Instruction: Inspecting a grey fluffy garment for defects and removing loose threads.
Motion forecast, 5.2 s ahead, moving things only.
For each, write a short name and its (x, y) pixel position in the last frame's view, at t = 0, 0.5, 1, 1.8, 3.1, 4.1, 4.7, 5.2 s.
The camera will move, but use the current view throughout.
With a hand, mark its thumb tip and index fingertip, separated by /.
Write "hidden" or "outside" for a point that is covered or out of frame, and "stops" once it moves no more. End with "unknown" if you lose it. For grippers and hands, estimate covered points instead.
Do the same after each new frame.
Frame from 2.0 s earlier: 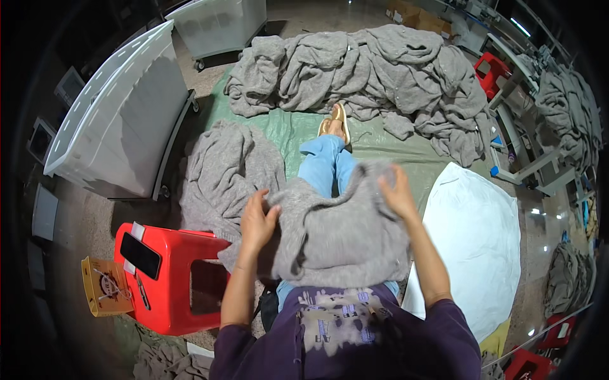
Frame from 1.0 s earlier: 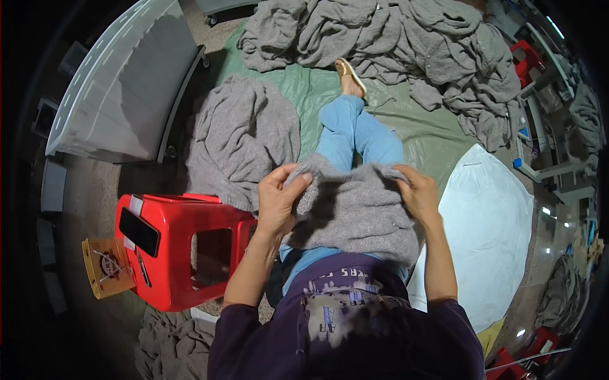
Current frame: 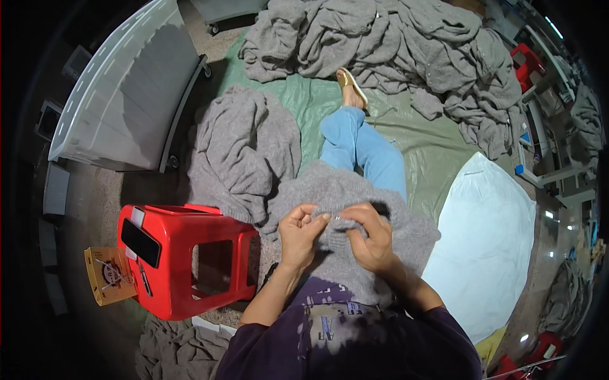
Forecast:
grey fluffy knit garment: (347, 214) (346, 217) (348, 217) (349, 218) (348, 217) (353, 215) (343, 231) (351, 223)
left hand: (322, 216)/(321, 211) (325, 225)/(326, 217) (318, 223)/(319, 217) (323, 233)/(320, 226) (320, 236)/(317, 232) (325, 241)/(326, 235) (286, 250)/(285, 248) (335, 231)/(333, 227)
right hand: (348, 229)/(342, 217) (354, 232)/(346, 222) (330, 251)/(321, 239) (342, 240)/(335, 232) (334, 246)/(342, 242) (340, 242)/(343, 234) (418, 236)/(412, 221) (344, 227)/(347, 221)

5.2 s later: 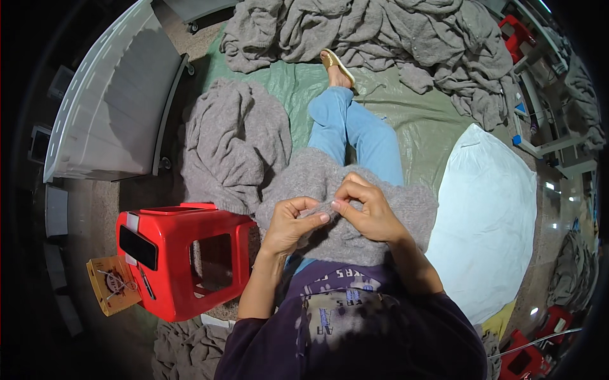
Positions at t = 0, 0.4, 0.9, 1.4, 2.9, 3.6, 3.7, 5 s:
left hand: (327, 214)/(325, 210) (325, 207)/(321, 202) (316, 208)/(316, 199) (287, 209)/(293, 204) (312, 224)/(314, 214) (321, 210)/(321, 206) (324, 215)/(325, 213) (283, 211)/(289, 209)
right hand: (336, 209)/(338, 202) (332, 202)/(334, 200) (328, 215)/(325, 209) (390, 205)/(388, 193) (331, 228)/(330, 215) (344, 202)/(346, 197) (335, 203)/(339, 202) (386, 212)/(384, 196)

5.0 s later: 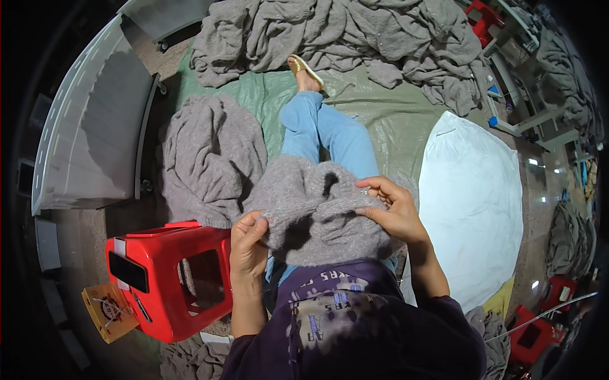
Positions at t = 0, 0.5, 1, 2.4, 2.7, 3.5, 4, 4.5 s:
grey fluffy knit garment: (324, 211) (314, 204) (314, 198) (342, 200) (324, 199) (360, 187) (333, 198) (314, 203)
left hand: (262, 220)/(267, 218) (284, 212)/(288, 214) (292, 219)/(287, 215) (302, 194)/(301, 194) (292, 202)/(295, 203) (280, 180)/(279, 148) (213, 198)/(224, 186) (256, 203)/(261, 204)
right hand: (363, 209)/(360, 193) (336, 230)/(326, 220) (318, 224)/(302, 214) (442, 181)/(439, 165) (329, 218)/(320, 192) (273, 206)/(279, 193) (355, 214)/(353, 197) (370, 206)/(367, 194)

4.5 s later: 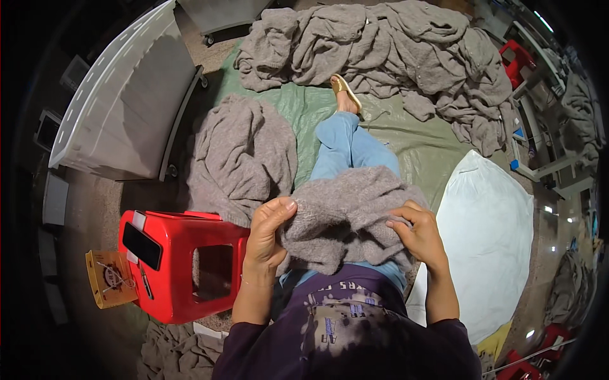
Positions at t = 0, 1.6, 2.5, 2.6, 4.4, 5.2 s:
grey fluffy knit garment: (344, 214) (360, 203) (351, 206) (351, 206) outside hidden
left hand: (293, 204)/(297, 206) (333, 215)/(329, 207) (334, 229)/(332, 221) (334, 229)/(332, 221) (264, 196)/(266, 196) (284, 183)/(284, 182)
right hand: (393, 226)/(392, 215) (356, 225)/(346, 214) stops

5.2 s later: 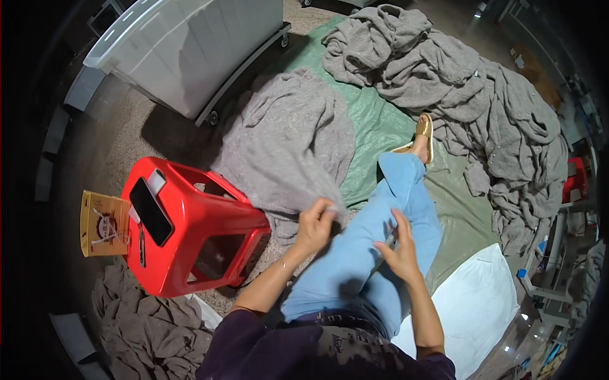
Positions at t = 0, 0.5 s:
grey fluffy knit garment: (290, 152) (389, 233)
left hand: (332, 211)/(331, 209) (327, 237)/(335, 213)
right hand: (379, 243)/(389, 220) (488, 295)/(502, 279)

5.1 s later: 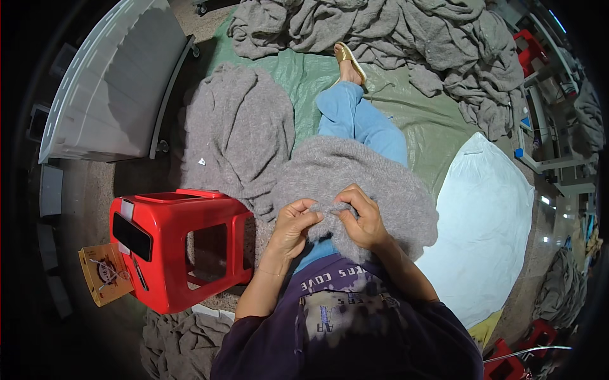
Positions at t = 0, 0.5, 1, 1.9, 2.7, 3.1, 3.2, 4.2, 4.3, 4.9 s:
left hand: (321, 215)/(320, 206) (316, 207)/(314, 200) (314, 210)/(315, 206) (316, 214)/(315, 207) (315, 220)/(313, 212) (312, 219)/(313, 215) (312, 222)/(313, 218) (320, 217)/(318, 210) (320, 219)/(315, 214) (294, 200)/(293, 197)
right hand: (342, 211)/(338, 201) (327, 231)/(320, 221) (338, 225)/(332, 217) (335, 222)/(329, 213) (334, 224)/(335, 222) (333, 226)/(332, 219) (333, 226)/(335, 222) (337, 217)/(335, 207) (337, 218)/(333, 210) (349, 199)/(351, 194)

